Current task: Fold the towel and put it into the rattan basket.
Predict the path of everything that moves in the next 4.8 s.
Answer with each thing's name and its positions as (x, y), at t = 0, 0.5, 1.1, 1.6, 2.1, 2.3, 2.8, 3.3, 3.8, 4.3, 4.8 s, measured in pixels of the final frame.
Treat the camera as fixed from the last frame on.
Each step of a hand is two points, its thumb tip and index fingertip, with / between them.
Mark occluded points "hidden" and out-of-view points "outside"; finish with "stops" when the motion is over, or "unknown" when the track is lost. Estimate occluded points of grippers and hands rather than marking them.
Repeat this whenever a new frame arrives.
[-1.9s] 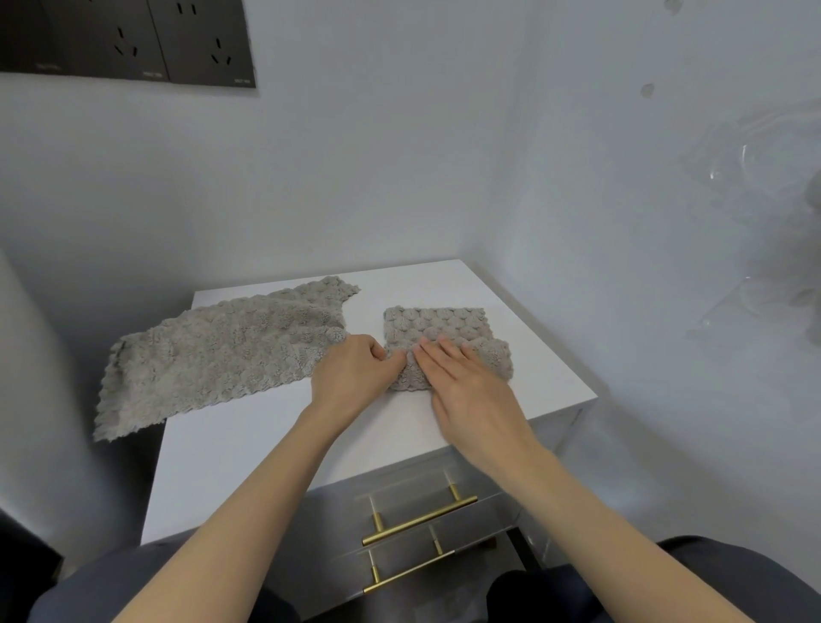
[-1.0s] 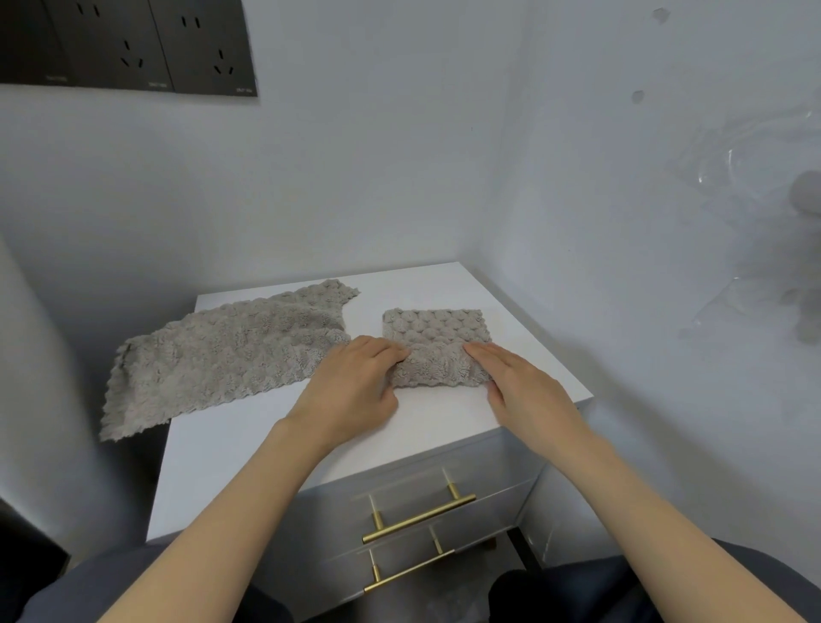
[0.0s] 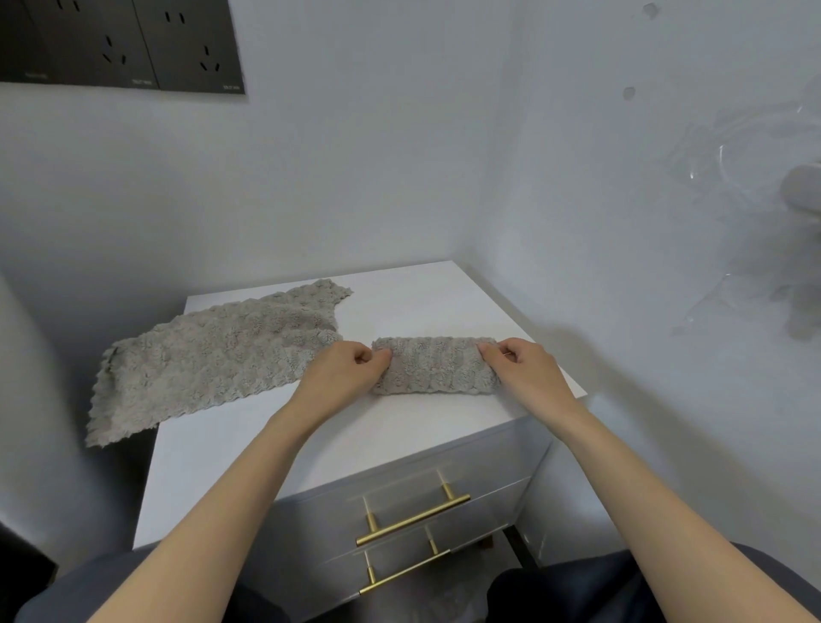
gray textured towel: (435, 365) (433, 368) (437, 356) (513, 352) (753, 614) outside outside outside outside outside outside
left hand: (389, 347)/(358, 370) (389, 347)/(373, 361) (391, 340)/(380, 356) (449, 337)/(445, 347) (670, 604)/(693, 582) outside outside outside outside outside outside
right hand: (480, 342)/(486, 367) (478, 342)/(488, 373) (495, 319)/(495, 342) (584, 311)/(586, 317) (820, 512)/(797, 513) outside outside outside outside outside outside

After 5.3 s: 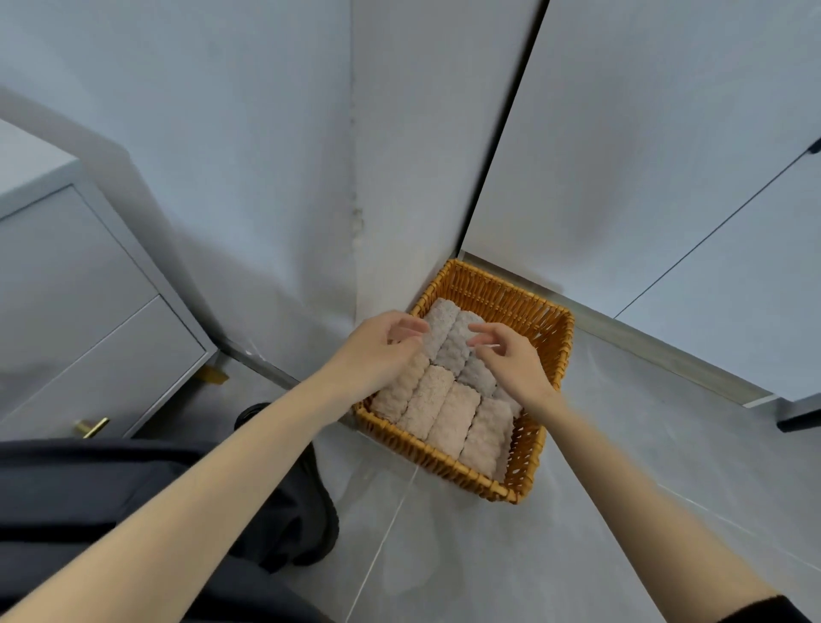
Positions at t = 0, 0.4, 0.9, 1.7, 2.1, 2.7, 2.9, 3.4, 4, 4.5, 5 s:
left hand: (420, 331)/(435, 323) (296, 280)/(317, 270) outside outside outside outside outside outside outside outside unknown
right hand: (481, 343)/(469, 326) (383, 339)/(355, 308) outside outside outside outside outside outside outside outside outside

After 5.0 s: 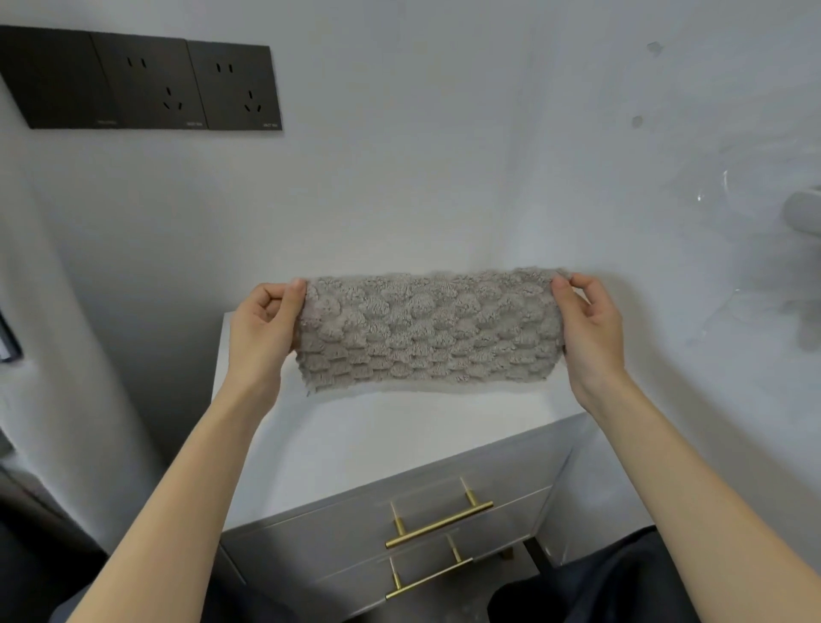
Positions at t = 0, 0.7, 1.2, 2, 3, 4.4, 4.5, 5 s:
gray textured towel: (430, 329) (420, 386) (425, 382) (424, 382) (431, 382) (425, 359) stops
left hand: (300, 279)/(303, 297) (323, 352)/(310, 383) (319, 341)/(307, 363) (398, 353)/(396, 324) (370, 365)/(335, 342) (402, 371)/(379, 385) (397, 371)/(377, 387) (399, 374)/(376, 365)
right hand: (554, 278)/(553, 281) (502, 351)/(517, 378) (507, 341)/(523, 359) (439, 355)/(431, 332) (483, 365)/(493, 340) (438, 294)/(421, 276) (429, 300)/(409, 271) (433, 360)/(419, 359)

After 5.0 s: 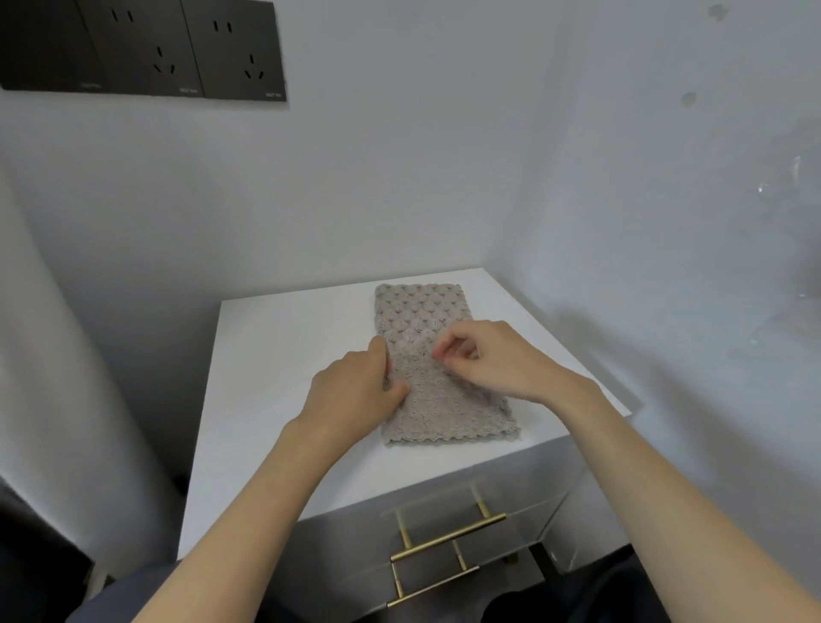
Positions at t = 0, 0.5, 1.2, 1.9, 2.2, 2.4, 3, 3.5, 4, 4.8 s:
left hand: (410, 375)/(384, 364) (428, 442)/(428, 407) (413, 400)/(406, 396) (401, 375)/(381, 389) (397, 378)/(375, 393) (395, 379)/(372, 397) (395, 380)/(410, 375) (394, 392)/(400, 372) (393, 375)/(385, 390) (390, 377)/(374, 376)
right hand: (447, 360)/(432, 360) (491, 435)/(463, 415) (496, 393)/(476, 380) (476, 374)/(495, 381) (482, 373)/(465, 358) (429, 417)/(407, 379) (481, 401)/(454, 360) (495, 386)/(472, 370) (490, 363)/(494, 370) (425, 409)/(406, 364)

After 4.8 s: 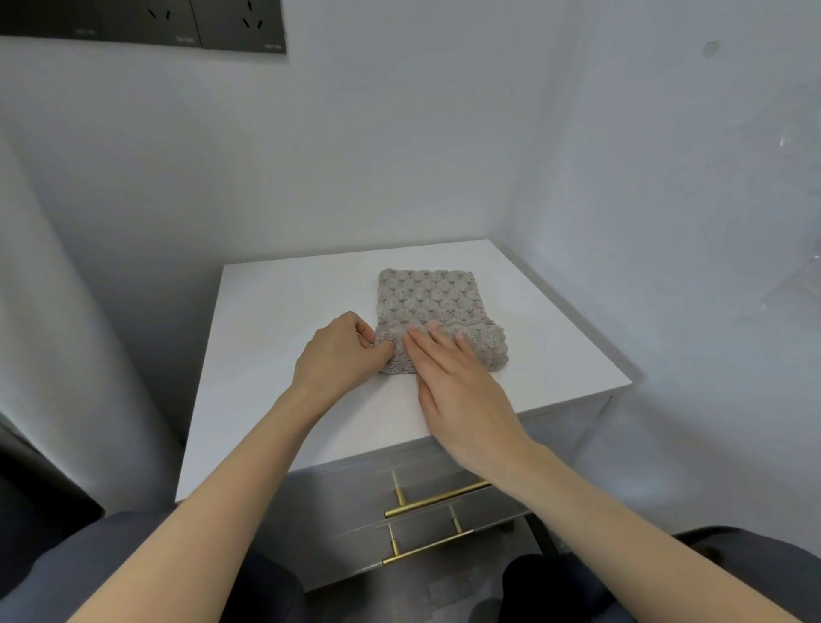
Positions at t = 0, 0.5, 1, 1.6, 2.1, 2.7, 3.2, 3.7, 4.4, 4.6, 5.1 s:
gray textured towel: (435, 321) (432, 322) (433, 321) (438, 335) (435, 334) (436, 332) (435, 331) (439, 325) (439, 346) (441, 349) (456, 333)
left hand: (388, 341)/(372, 339) (390, 338)/(381, 323) (399, 359)/(409, 327) (395, 329)/(375, 356) (391, 331)/(374, 334) (392, 330)/(376, 331) (383, 347)/(405, 322) (390, 337)/(395, 336) (386, 337)/(356, 347) (389, 339)/(363, 346) (405, 310)/(399, 319)
right hand: (422, 370)/(404, 326) (470, 361)/(458, 317) (491, 359)/(468, 321) (494, 330)/(494, 334) (495, 332)/(494, 322) (452, 371)/(428, 318) (493, 357)/(476, 315) (496, 333)/(483, 329) (487, 339)/(501, 353) (481, 346)/(509, 350) (493, 323)/(502, 331)

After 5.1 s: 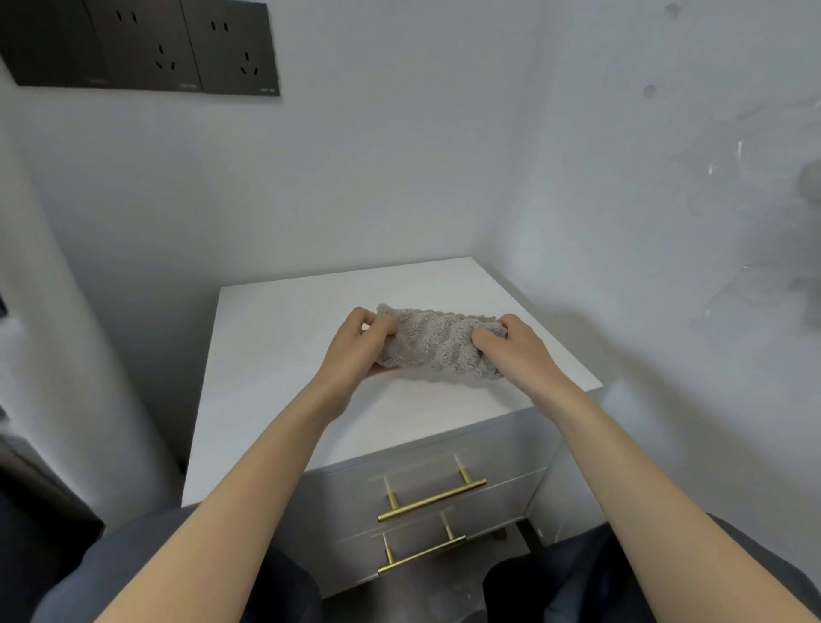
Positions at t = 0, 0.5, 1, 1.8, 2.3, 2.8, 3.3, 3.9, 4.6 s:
gray textured towel: (440, 343) (520, 332) outside outside outside outside outside outside outside
left hand: (393, 323)/(387, 332) (457, 296)/(446, 304) (702, 410)/(679, 409) outside outside outside outside outside outside
right hand: (474, 333)/(483, 341) (554, 314)/(514, 287) (780, 505)/(708, 455) outside outside outside outside outside outside

